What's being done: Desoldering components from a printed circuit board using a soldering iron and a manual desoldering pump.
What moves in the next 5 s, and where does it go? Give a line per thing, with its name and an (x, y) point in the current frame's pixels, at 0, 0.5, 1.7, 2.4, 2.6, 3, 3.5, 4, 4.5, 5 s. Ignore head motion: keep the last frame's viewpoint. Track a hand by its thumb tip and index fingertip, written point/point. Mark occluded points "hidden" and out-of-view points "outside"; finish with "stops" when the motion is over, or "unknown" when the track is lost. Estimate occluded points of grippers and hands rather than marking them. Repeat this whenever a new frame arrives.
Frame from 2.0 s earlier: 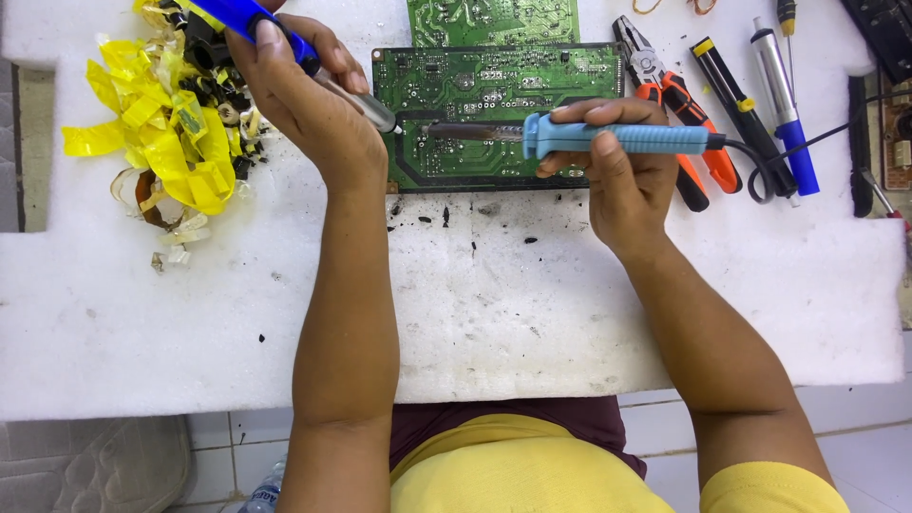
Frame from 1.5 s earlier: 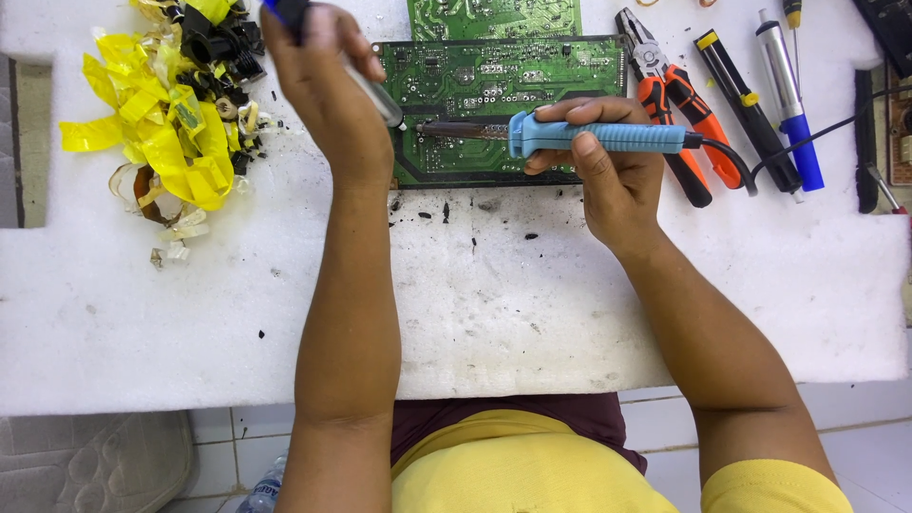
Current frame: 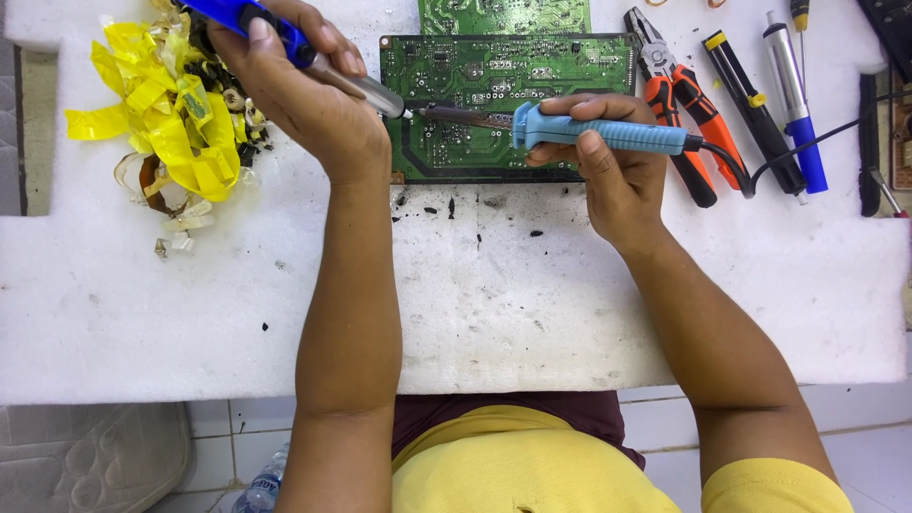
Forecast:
blue and silver desoldering pump with black button: (299, 50) (333, 39) (277, 57) (308, 37) (321, 33) (372, 15) (351, 29) (305, 40) (309, 33) (355, 29)
left hand: (264, 28)/(281, 14) (321, 9)/outside (187, 25)/(309, 67) (268, 22)/(303, 2) (283, 19)/(318, 7) (396, 4)/outside (336, 18)/(360, 2) (261, 5)/(317, 27) (270, 11)/outside (344, 6)/outside

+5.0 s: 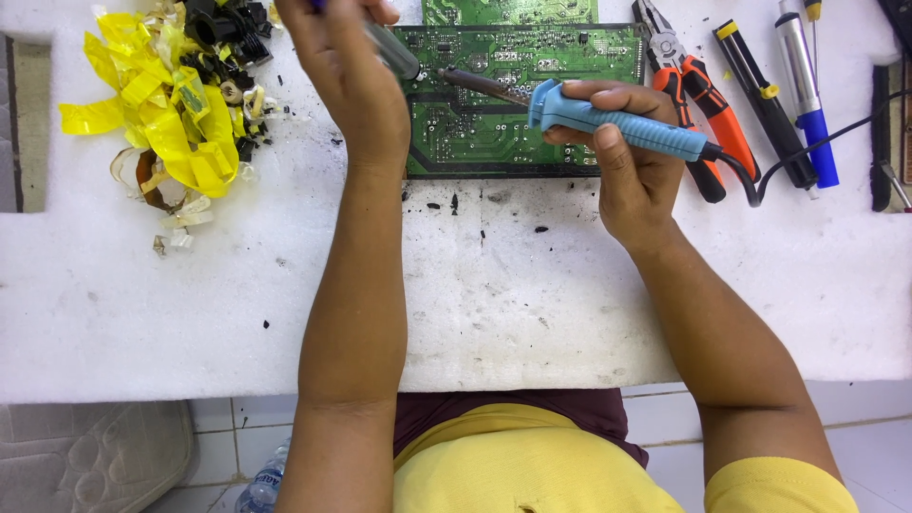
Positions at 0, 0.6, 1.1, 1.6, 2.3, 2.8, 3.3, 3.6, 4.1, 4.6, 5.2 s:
light blue soldering iron: (576, 114) (566, 118) (566, 117) (558, 120) (589, 110) (584, 112) (564, 117) (558, 118) (564, 116) (585, 107) (643, 83)
blue and silver desoldering pump with black button: (356, 20) (347, 21) (300, 22) (309, 20) (367, 3) outside (289, 51) (303, 25) (310, 19) (347, 9) (355, 7)
left hand: outside (299, 18)/(363, 6) outside outside outside outside (198, 39)/(326, 60) outside (266, 1)/outside outside outside
right hand: (604, 129)/(602, 102) (595, 132)/(589, 106) (592, 134)/(588, 107) (581, 137)/(579, 110) (622, 124)/(618, 97) (613, 127)/(611, 99) (592, 134)/(589, 107) (583, 138)/(579, 109) (595, 133)/(589, 105) (617, 123)/(611, 95) (685, 94)/(677, 67)

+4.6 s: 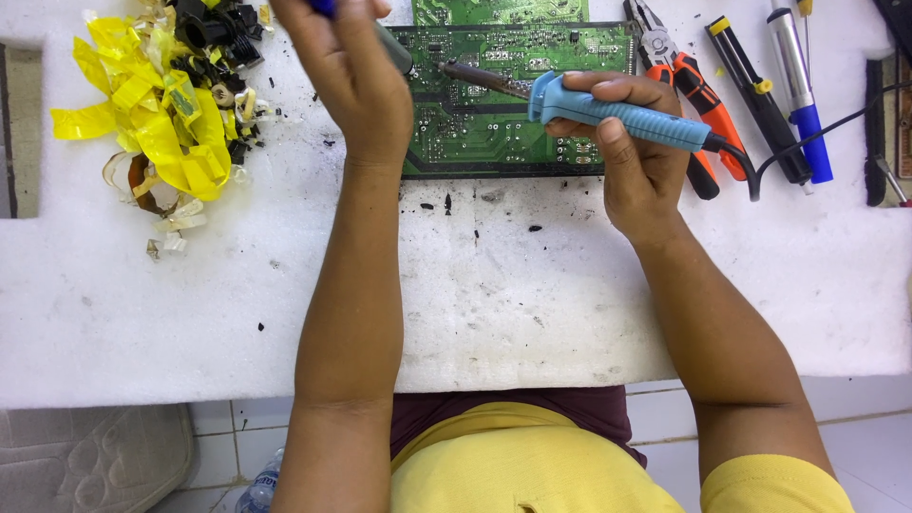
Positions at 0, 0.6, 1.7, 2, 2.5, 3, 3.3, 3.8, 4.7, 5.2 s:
light blue soldering iron: (576, 105) (633, 81) (660, 73) (665, 72) (670, 74) (644, 77) (625, 82) (662, 76) (710, 77) (702, 78)
blue and silver desoldering pump with black button: (335, 10) (342, 8) (351, 3) (382, 4) (461, 1) (335, 31) (330, 13) (362, 9) (392, 10) (373, 23)
left hand: outside outside outside outside (486, 5)/outside outside/(372, 36) outside outside outside/(420, 13) (363, 4)/outside
right hand: (608, 121)/(602, 93) (676, 91)/(668, 64) (711, 64)/(695, 47) (715, 64)/(699, 47) (721, 69)/(706, 50) (693, 73)/(676, 59) (669, 80)/(655, 64) (712, 66)/(693, 53) (781, 47)/(748, 35) (771, 49)/(737, 37)

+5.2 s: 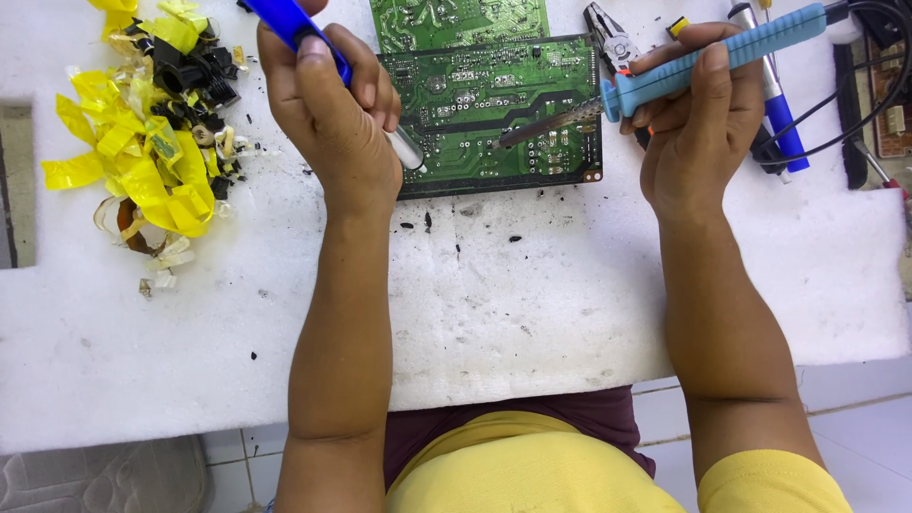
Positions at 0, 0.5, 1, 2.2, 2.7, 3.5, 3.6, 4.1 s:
light blue soldering iron: (658, 83) (590, 103) (611, 94) (712, 68) (707, 71) (702, 75) (705, 74) (710, 77)
blue and silver desoldering pump with black button: (331, 60) (348, 71) (381, 58) (366, 72) (441, 84) (501, 80) (483, 81) (432, 87)
left hand: (319, 43)/(335, 22) (326, 48)/(359, 29) (394, 51)/(407, 27) (359, 55)/(360, 4) (436, 76)/(438, 22) (531, 93)/(515, 22) (521, 94)/(509, 28) (421, 62)/(454, 38)
right hand: (719, 51)/(688, 40) (637, 82)/(618, 71) (662, 73)/(641, 64) (796, 30)/(753, 14) (790, 33)/(753, 8) (785, 40)/(747, 20) (789, 39)/(748, 21) (795, 40)/(754, 18)

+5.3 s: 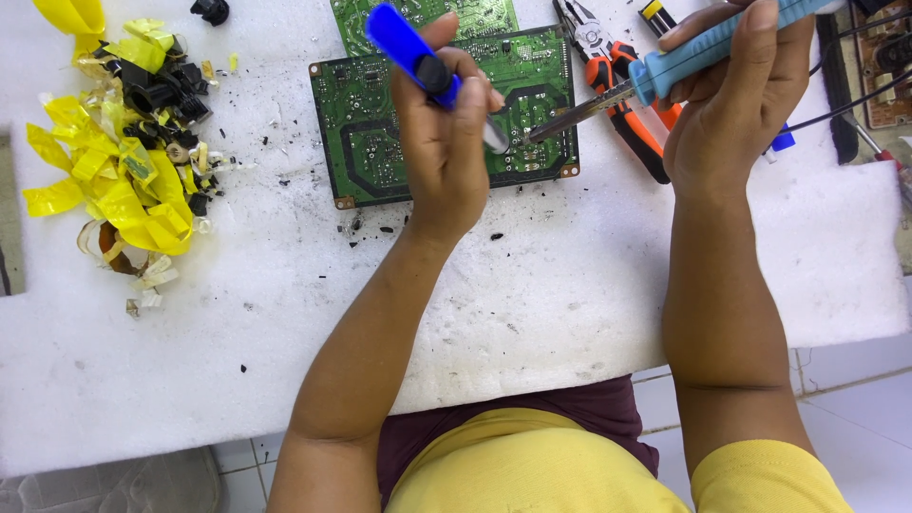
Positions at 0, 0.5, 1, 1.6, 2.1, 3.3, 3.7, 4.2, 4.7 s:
light blue soldering iron: (684, 61) (671, 64) (673, 63) (672, 64) (667, 66) stops
blue and silver desoldering pump with black button: (442, 84) (451, 80) (379, 89) (439, 105) (483, 96) (412, 108) (445, 113) (501, 106) (521, 109)
left hand: (472, 86)/(455, 31) (480, 89)/(478, 35) (376, 72)/(382, 19) (444, 106)/(461, 62) (518, 105)/(502, 44) (410, 96)/(418, 50) (448, 106)/(465, 64) (533, 118)/(527, 62) (545, 127)/(538, 62)
right hand: (772, 12)/outside (751, 15)/(710, 2) (747, 17)/(709, 3) (751, 18)/(711, 4) (744, 22)/(704, 7) stops

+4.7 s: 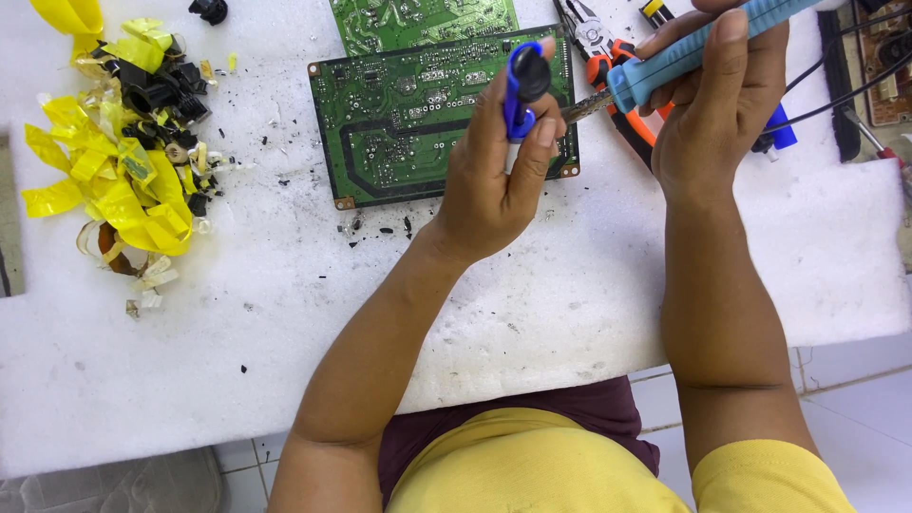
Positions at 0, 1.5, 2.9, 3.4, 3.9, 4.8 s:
light blue soldering iron: (664, 66) (663, 66) (667, 69) (689, 64) (672, 67) (661, 69)
blue and silver desoldering pump with black button: (522, 108) (409, 103) (319, 91) (334, 79) (383, 77) (433, 68)
left hand: (546, 126)/(538, 61) (401, 90)/(419, 42) (298, 67)/(337, 48) (340, 72)/(331, 28) (415, 72)/(398, 28) (466, 74)/(455, 24)
right hand: (741, 22)/(700, 6) (742, 23)/(704, 5) (737, 32)/(700, 12) (766, 36)/(732, 6) (742, 39)/(708, 12) (731, 45)/(700, 20)

